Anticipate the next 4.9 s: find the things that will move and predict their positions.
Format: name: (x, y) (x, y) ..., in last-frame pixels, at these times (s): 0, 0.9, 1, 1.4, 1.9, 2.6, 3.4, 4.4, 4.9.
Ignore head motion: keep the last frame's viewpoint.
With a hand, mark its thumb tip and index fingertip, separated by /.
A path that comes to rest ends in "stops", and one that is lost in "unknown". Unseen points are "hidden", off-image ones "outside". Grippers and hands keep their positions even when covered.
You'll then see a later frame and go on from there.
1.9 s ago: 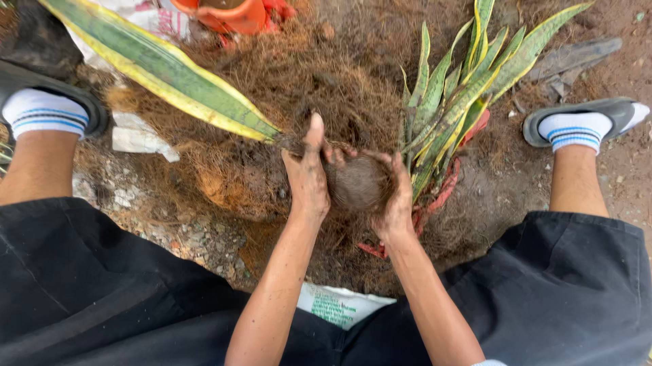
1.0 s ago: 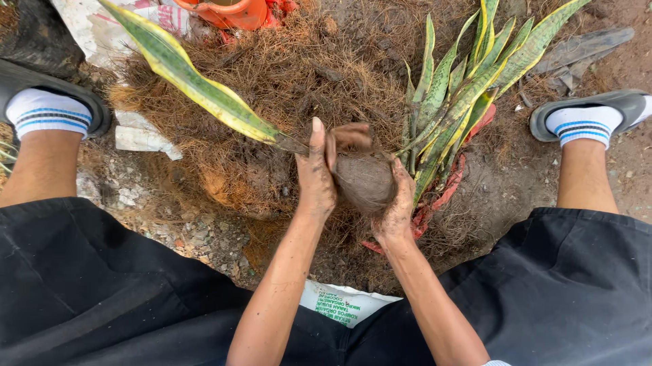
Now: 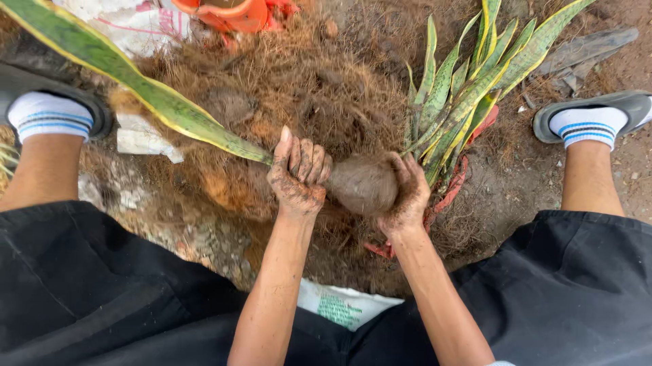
snake plant leaf with soil ball: (361, 184) (371, 183) (363, 185) (372, 180) (375, 171) (302, 176) (307, 170) stops
small tuft of brown coconut fiber: hidden hidden hidden hidden hidden (385, 80) (366, 74) (377, 128) (362, 115)
left hand: (283, 126)/(289, 165) (327, 140)/(331, 152) (329, 135)/(335, 162) (363, 137)/(357, 142) (374, 144)/(348, 101) (280, 156)/(302, 142) (286, 148)/(308, 136) stops
right hand: (412, 154)/(384, 147) (417, 170)/(377, 147) (403, 162)/(381, 157) (410, 174)/(393, 167) (403, 188)/(395, 182) (380, 81)/(378, 78) (362, 77)/(372, 71) (384, 132)/(398, 119) (372, 130)/(366, 123)

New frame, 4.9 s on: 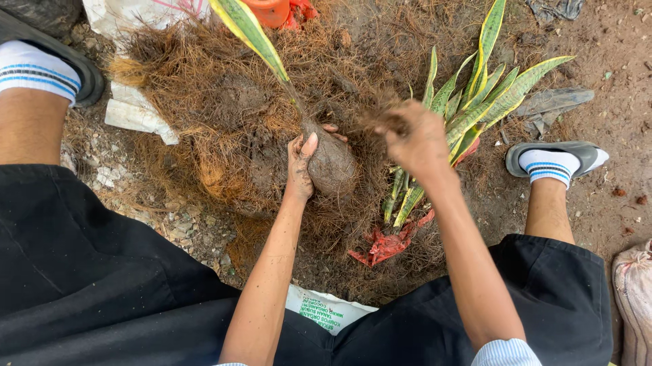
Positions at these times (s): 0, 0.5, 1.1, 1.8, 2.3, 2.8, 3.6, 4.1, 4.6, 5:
snake plant leaf with soil ball: (331, 163) (334, 160) (339, 155) (340, 146) (342, 151) (362, 159) (347, 157) stops
small tuft of brown coconut fiber: (382, 120) (396, 146) (359, 143) (357, 151) (354, 151) (364, 149) hidden hidden hidden hidden
clump of golden brown coconut fiber: hidden hidden hidden hidden hidden (181, 91) (180, 75) (191, 60) (199, 70) (219, 83)
left hand: (315, 138)/(333, 131) (320, 135)/(337, 130) (323, 144)/(351, 123) (345, 161)/(347, 122) (351, 169)/(347, 123) (365, 147)/(346, 109) (210, 83)/(191, 90) (218, 72)/(196, 85) (195, 52)/(158, 47) (192, 60)/(178, 63)
right hand: (390, 134)/(384, 128) (393, 147)/(400, 138) (355, 153)/(355, 139) (361, 161)/(363, 151) (356, 159)/(366, 139) (372, 172)/(377, 135) (353, 171)/(361, 136) (347, 177)/(359, 143) stops

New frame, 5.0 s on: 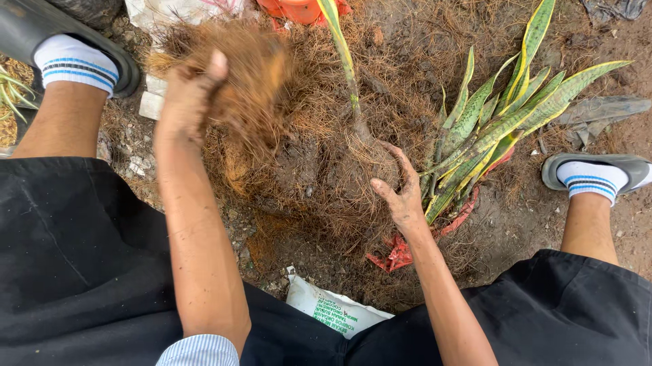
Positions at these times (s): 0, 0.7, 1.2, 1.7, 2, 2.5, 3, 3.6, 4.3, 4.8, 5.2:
snake plant leaf with soil ball: (371, 167) (367, 169) (378, 166) (403, 170) (404, 160) (407, 163) (391, 170) (390, 168) (396, 174) (397, 176) (420, 177)
clump of golden brown coconut fiber: (250, 86) (260, 94) (306, 105) (417, 156) (418, 151) (414, 151) (398, 158) (399, 164) (405, 165) (400, 170) (426, 162)
left hand: (225, 64)/(210, 65) (280, 108)/(244, 100) (313, 132)/(300, 126) (403, 159)/(401, 168) (420, 175)/(393, 143) (422, 190)/(389, 124) (383, 169)/(383, 152) (405, 187)/(377, 141) (383, 182)/(352, 147) (359, 160)/(350, 141) (398, 149)/(387, 144)
right hand: (372, 186)/(385, 150) (369, 185)/(383, 149) (386, 173)/(402, 145) (420, 175)/(429, 147) (422, 179)/(430, 149) (418, 170)/(435, 142) (407, 172)/(433, 137) (419, 202)/(424, 187) (414, 183)/(426, 198) (414, 182)/(430, 153) (429, 175)/(460, 155)

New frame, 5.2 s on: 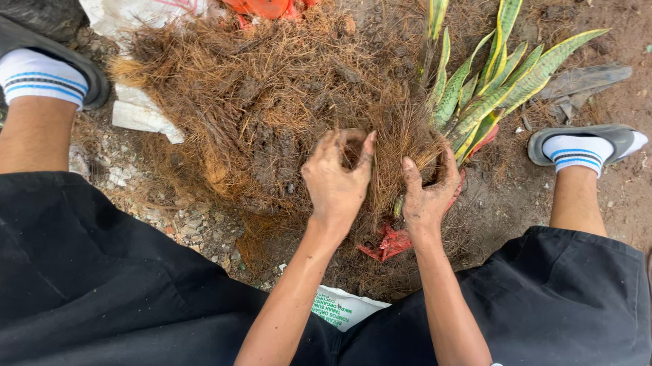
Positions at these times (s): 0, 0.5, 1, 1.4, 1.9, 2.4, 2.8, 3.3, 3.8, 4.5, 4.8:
snake plant leaf with soil ball: (397, 163) (380, 157) (284, 71) (333, 153) (332, 146) (335, 147) (336, 143) (333, 144) (328, 143) (334, 152) (331, 136)
tuft of dark coconut fiber: hidden hidden hidden hidden hidden (203, 145) (207, 143) (309, 142) (298, 144) (328, 146) hidden
left hand: (371, 136)/(361, 132) (368, 140)/(366, 116) (297, 142)/(310, 131) (294, 154)/(301, 149) (298, 140)/(304, 139) (299, 143)/(304, 145) (308, 138)/(303, 145) (302, 135)/(312, 128) (270, 143)/(299, 143) (319, 148)/(299, 144) (312, 150)/(303, 138)
right hand: (406, 160)/(438, 138) (359, 173)/(398, 134) (269, 144)/(273, 122) (211, 130)/(214, 123) (205, 129)/(225, 124) (208, 155)/(215, 139) (211, 156)/(227, 148) (311, 168)/(330, 177) (318, 152)/(323, 153) (311, 155)/(322, 142) (214, 120)/(217, 113)

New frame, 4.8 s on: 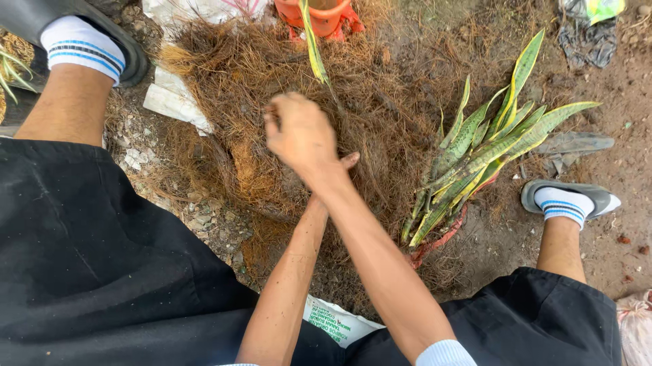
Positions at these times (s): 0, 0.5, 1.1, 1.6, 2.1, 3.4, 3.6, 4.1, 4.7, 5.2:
snake plant leaf with soil ball: (361, 153) (359, 152) (359, 168) (355, 173) (354, 180) (360, 175) (377, 170) (403, 168) (398, 160) (399, 167)
tuft of brown coconut fiber: (273, 97) (256, 79) (376, 139) (358, 158) (366, 166) hidden hidden hidden hidden hidden
left hand: (344, 163)/(329, 149) (348, 160)/(324, 150) (348, 163)/(326, 149) (341, 173)/(335, 147) (327, 160)/(331, 165) (342, 160)/(343, 159) (356, 154)/(356, 150) (406, 185)/(384, 137) (392, 161)/(353, 137) (398, 152)/(369, 136)
right hand: (275, 121)/(277, 114) (271, 116)/(273, 110) (388, 177)/(391, 181) (378, 187)/(406, 134) (409, 173)/(412, 161) (402, 179)/(429, 145) (422, 198)/(415, 153) (431, 171)/(441, 155) (383, 178)/(425, 130) (378, 189)/(416, 142)

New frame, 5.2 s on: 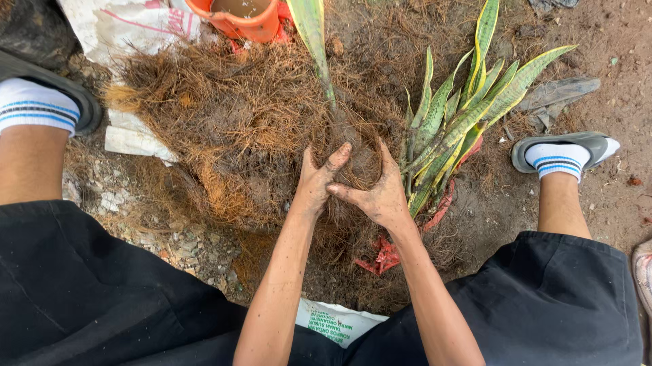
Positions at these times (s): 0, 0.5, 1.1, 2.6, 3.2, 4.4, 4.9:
snake plant leaf with soil ball: (352, 163) (347, 153) (351, 161) (353, 169) (346, 181) (351, 172) (332, 183)
left hand: (343, 150)/(323, 136) (363, 161)/(347, 129) (321, 146)/(321, 121) (354, 151)/(343, 133) (354, 161)/(314, 132) (353, 152)/(327, 131) (321, 152)/(291, 151)
right hand: (329, 190)/(365, 134) (339, 179)/(370, 129) (356, 183)/(383, 150) (340, 188)/(364, 141) (361, 180)/(378, 135) (340, 196)/(375, 139) (347, 177)/(357, 160)

